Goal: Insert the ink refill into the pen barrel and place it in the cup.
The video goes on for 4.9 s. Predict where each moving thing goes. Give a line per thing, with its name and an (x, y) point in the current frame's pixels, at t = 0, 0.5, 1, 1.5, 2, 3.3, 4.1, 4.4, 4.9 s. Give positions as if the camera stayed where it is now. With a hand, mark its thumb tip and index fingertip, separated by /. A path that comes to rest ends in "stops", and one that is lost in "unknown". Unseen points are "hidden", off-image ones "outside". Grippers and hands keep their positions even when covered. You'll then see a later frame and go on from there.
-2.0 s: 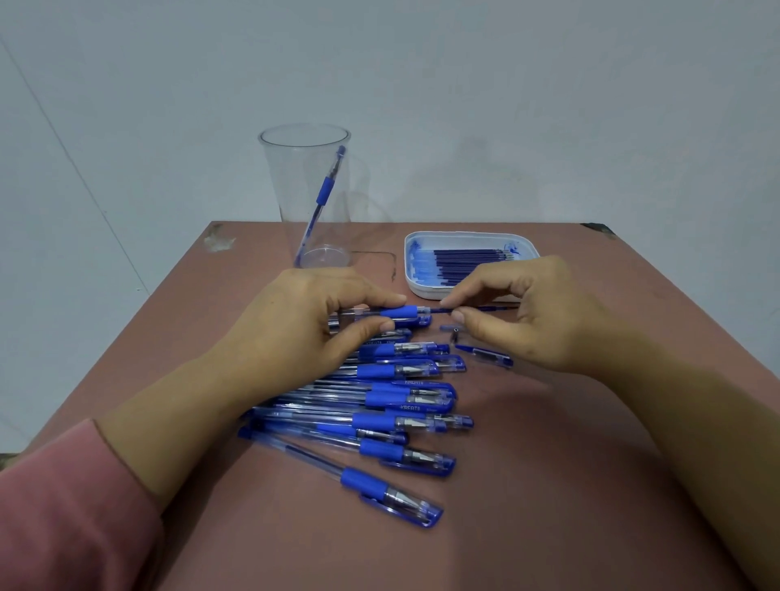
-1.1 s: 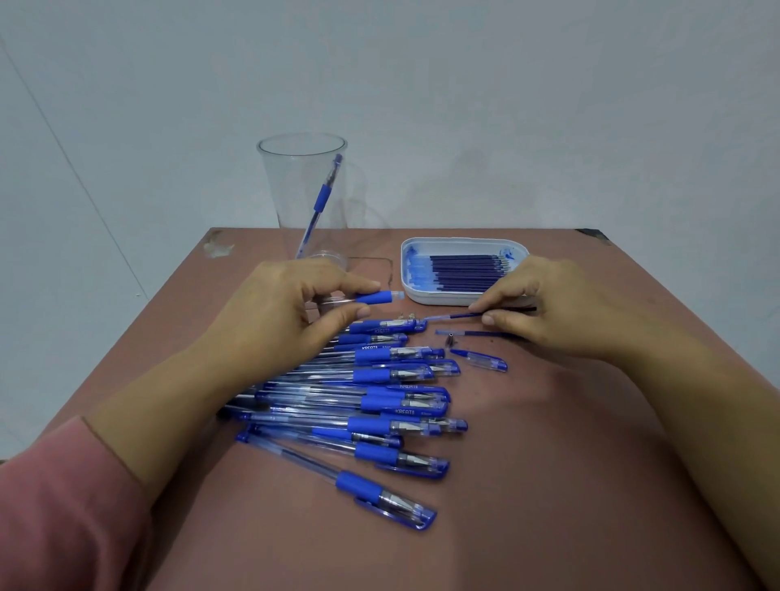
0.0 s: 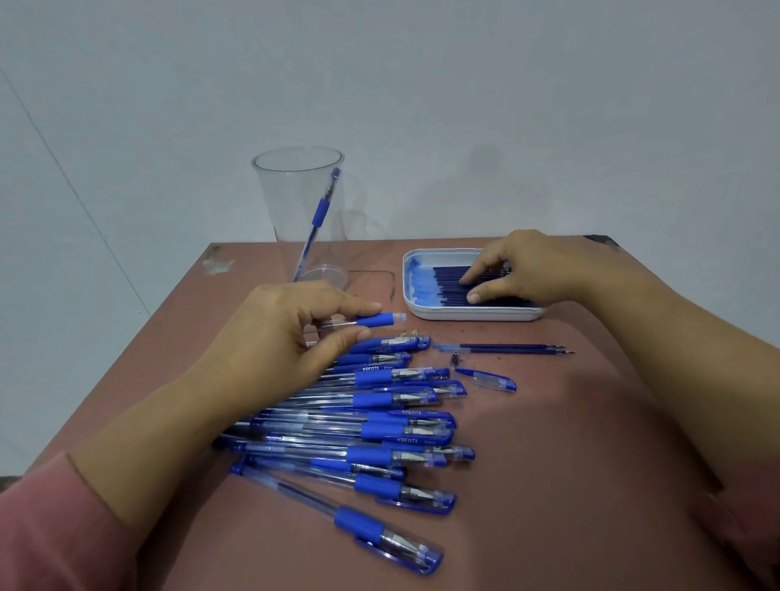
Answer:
blue gel pen with clear barrel: (339, 324) (339, 325) (338, 322) (340, 324) (340, 323) (352, 335) (350, 334) (349, 333) (355, 338)
blue ink refill: (478, 299) (485, 287) (504, 309) (486, 321) (486, 322) (414, 327) (380, 330) (379, 328) hidden
small silver pen tip: (455, 359) (455, 359) (455, 359) (455, 359) (455, 359) (455, 359) (453, 358) (457, 320) (434, 332)
left hand: (372, 332)/(381, 305) (370, 333)/(383, 304) (375, 329)/(385, 298) (375, 328)/(386, 299) (376, 328)/(387, 299) (386, 343)/(399, 313) (385, 340)/(401, 311) (383, 340)/(399, 309) (385, 343)/(407, 311)
right hand: (467, 297)/(459, 283) (465, 280)/(454, 269) (498, 322)/(487, 307) (478, 329)/(467, 316) (472, 329)/(470, 318) (462, 336)/(460, 319) (453, 360)/(438, 352) (459, 327)/(458, 318) (429, 342)/(427, 325)

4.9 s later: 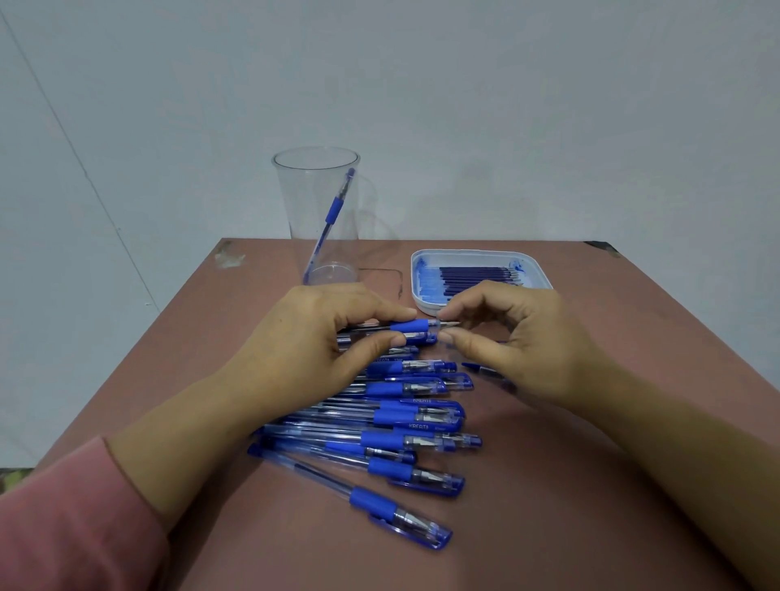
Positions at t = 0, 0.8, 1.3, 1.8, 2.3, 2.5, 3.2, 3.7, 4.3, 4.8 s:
blue gel pen with clear barrel: (369, 329) (370, 327) (370, 327) (371, 330) (366, 320) (366, 323) (373, 326) (387, 334) (433, 266) (369, 131)
clear and blue pen cap: (492, 374) (492, 374) (492, 374) (492, 374) (492, 374) (489, 371) (463, 323) (450, 329) (492, 224) (414, 103)
left hand: (398, 335)/(420, 305) (399, 333)/(418, 303) (401, 334)/(421, 306) (401, 337)/(424, 308) (395, 329)/(413, 297) (399, 332)/(416, 301) (397, 336)/(419, 307) (405, 338)/(418, 314) (363, 411)/(365, 318) (379, 442)/(381, 339)
right hand: (440, 335)/(439, 318) (444, 320)/(433, 312) (440, 335)/(439, 311) (445, 323)/(441, 322) (480, 382)/(476, 356) (487, 380)/(482, 368) (458, 333)/(450, 315) (441, 330)/(434, 312) (468, 231)/(463, 211) (405, 111)/(438, 90)

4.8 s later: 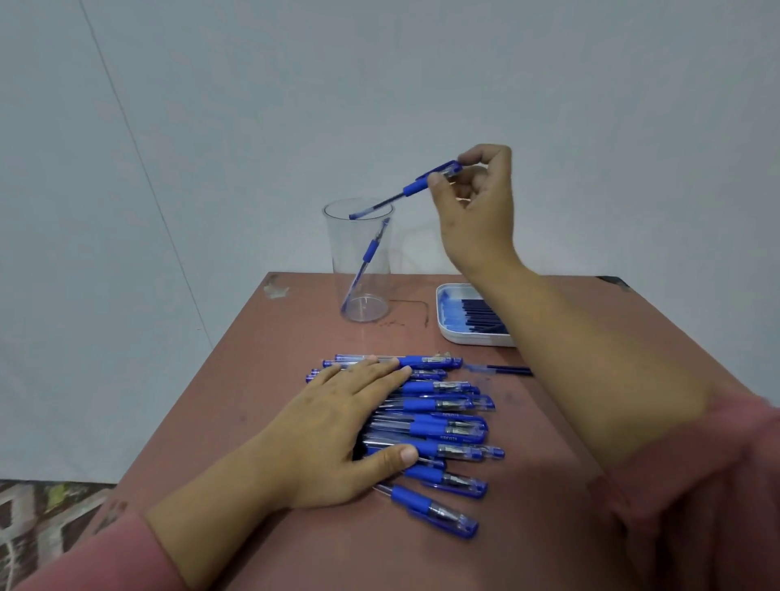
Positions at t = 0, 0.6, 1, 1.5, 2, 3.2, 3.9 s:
blue gel pen with clear barrel: (406, 191) (360, 267) stops
blue gel pen with clear barrel: (396, 362) (396, 362) (396, 362) (414, 335) (437, 349) (405, 355) (413, 356)
clear and blue pen cap: (444, 172) (369, 237) stops
clear and blue pen cap: (442, 362) (442, 362) (442, 362) (463, 334) (486, 337) (520, 375) (511, 402)
small silver pen tip: hidden hidden hidden hidden (477, 340) (455, 355) (466, 354)
left hand: (416, 447)/(414, 362) (416, 445)/(415, 362) (417, 446)/(414, 363) (433, 374)/(428, 319) (459, 354)/(466, 331) (441, 363)/(447, 338) (439, 364)/(450, 339)
right hand: (436, 177)/(463, 162) (434, 271)/(432, 261) (442, 367)/(430, 349) (463, 339)/(458, 331) (487, 347)/(488, 332) (517, 378)/(521, 374) (488, 374)/(479, 349)

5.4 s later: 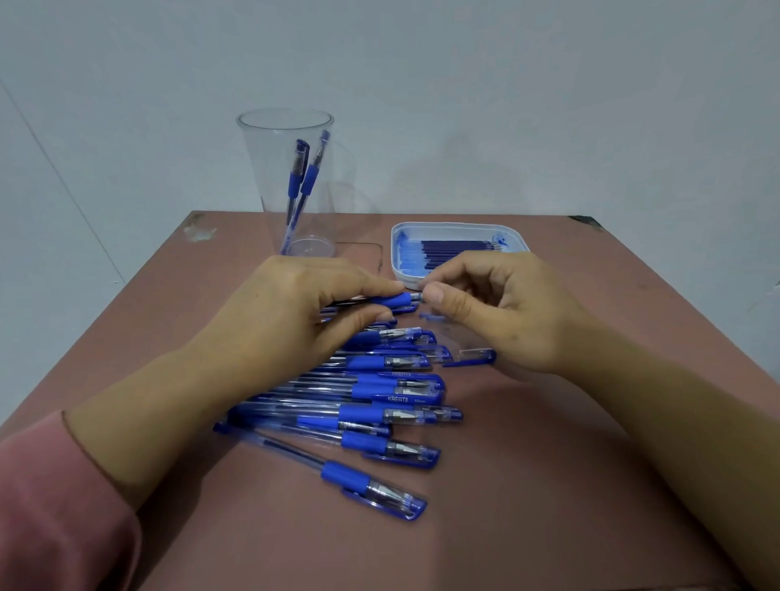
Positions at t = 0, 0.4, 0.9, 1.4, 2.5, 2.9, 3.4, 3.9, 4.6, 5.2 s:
blue gel pen with clear barrel: (353, 302) (354, 305) (352, 302) (337, 293) (345, 295) (347, 299) (343, 293) (337, 288) (333, 286) (329, 280)
small silver pen tip: (420, 296) (421, 301) (419, 297) (444, 294) (417, 323) stops
blue ink refill: hidden hidden hidden (350, 292) (386, 292) (453, 293) (482, 285) (491, 305) (479, 300) (479, 300)
left hand: (391, 311)/(409, 281) (391, 311)/(408, 283) (388, 310)/(411, 278) (371, 300)/(387, 278) (385, 302)/(398, 277) (387, 308)/(402, 283) (376, 305)/(390, 278) (369, 300)/(380, 271) (369, 295)/(378, 266) (359, 290)/(373, 260)
right hand: (425, 299)/(420, 295) (419, 301)/(418, 305) (421, 297)/(413, 299) (440, 297)/(428, 292) (446, 294)/(435, 277) (439, 305)/(421, 279) (467, 290)/(449, 278) (488, 310)/(470, 301) (473, 262)/(461, 252) (472, 258)/(467, 253)

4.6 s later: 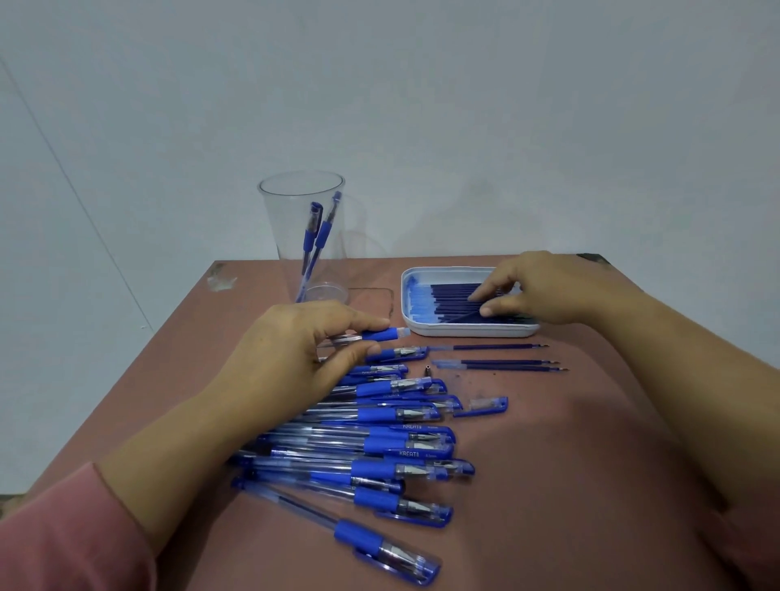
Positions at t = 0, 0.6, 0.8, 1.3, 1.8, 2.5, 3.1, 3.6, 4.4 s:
blue gel pen with clear barrel: (345, 339) (342, 333) (341, 331) (336, 324) (336, 329) (348, 340) (351, 343) (345, 338) (343, 338)
small silver pen tip: (428, 372) (428, 372) (428, 372) (428, 372) (428, 372) (428, 372) (428, 372) (428, 372) (435, 332)
blue ink refill: (475, 313) (473, 308) (473, 319) (469, 309) (469, 316) (453, 335) (394, 340) (373, 335) hidden
left hand: (380, 346)/(388, 317) (370, 341)/(382, 312) (371, 340)/(381, 309) (367, 330)/(377, 301) (372, 334)/(383, 310) (390, 350)/(400, 319) (389, 352)/(403, 322) (383, 344)/(395, 316) (381, 343)/(399, 316)
right hand: (481, 307)/(469, 296) (477, 310)/(472, 305) (479, 327)/(471, 318) (485, 314)/(474, 307) (491, 316)/(481, 316) (455, 345)/(452, 333) (443, 345)/(434, 325) (434, 363)/(410, 351) (441, 336)/(439, 326)

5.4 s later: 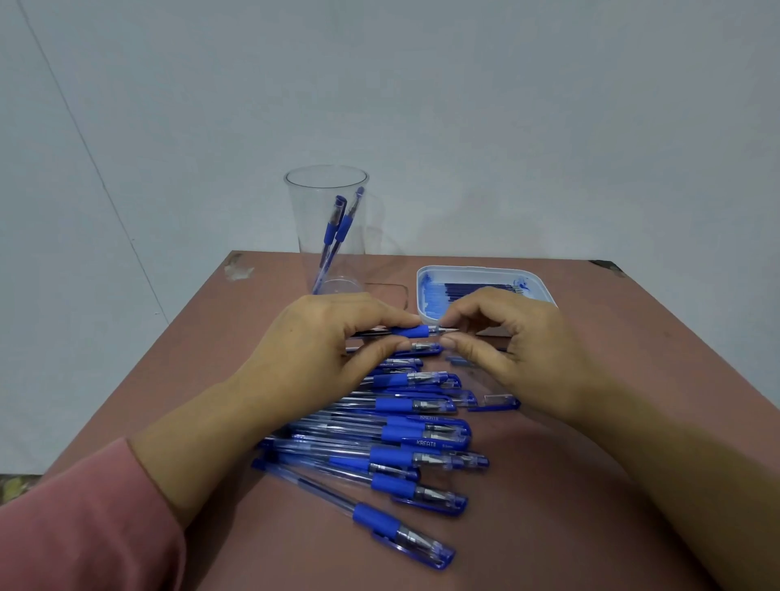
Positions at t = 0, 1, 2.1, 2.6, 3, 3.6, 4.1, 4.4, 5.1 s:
blue gel pen with clear barrel: (372, 333) (377, 334) (371, 329) (373, 334) (378, 340) (387, 337) (456, 255) (414, 149) (319, 241)
clear and blue pen cap: (496, 402) (496, 402) (496, 402) (502, 377) (478, 341) (454, 333) (521, 244) (478, 133) (308, 209)
left hand: (407, 339)/(423, 311) (415, 342)/(428, 314) (408, 337)/(416, 310) (408, 341)/(418, 316) (414, 349)/(430, 324) (413, 345)/(430, 315) (389, 407)/(384, 334) stops
right hand: (439, 338)/(437, 324) (444, 329)/(440, 325) (492, 399)/(478, 366) (494, 379)/(495, 369) (468, 350)/(466, 335) (434, 341)/(433, 330) (498, 246)/(500, 234) (459, 134)/(468, 117) (410, 258)/(406, 247)

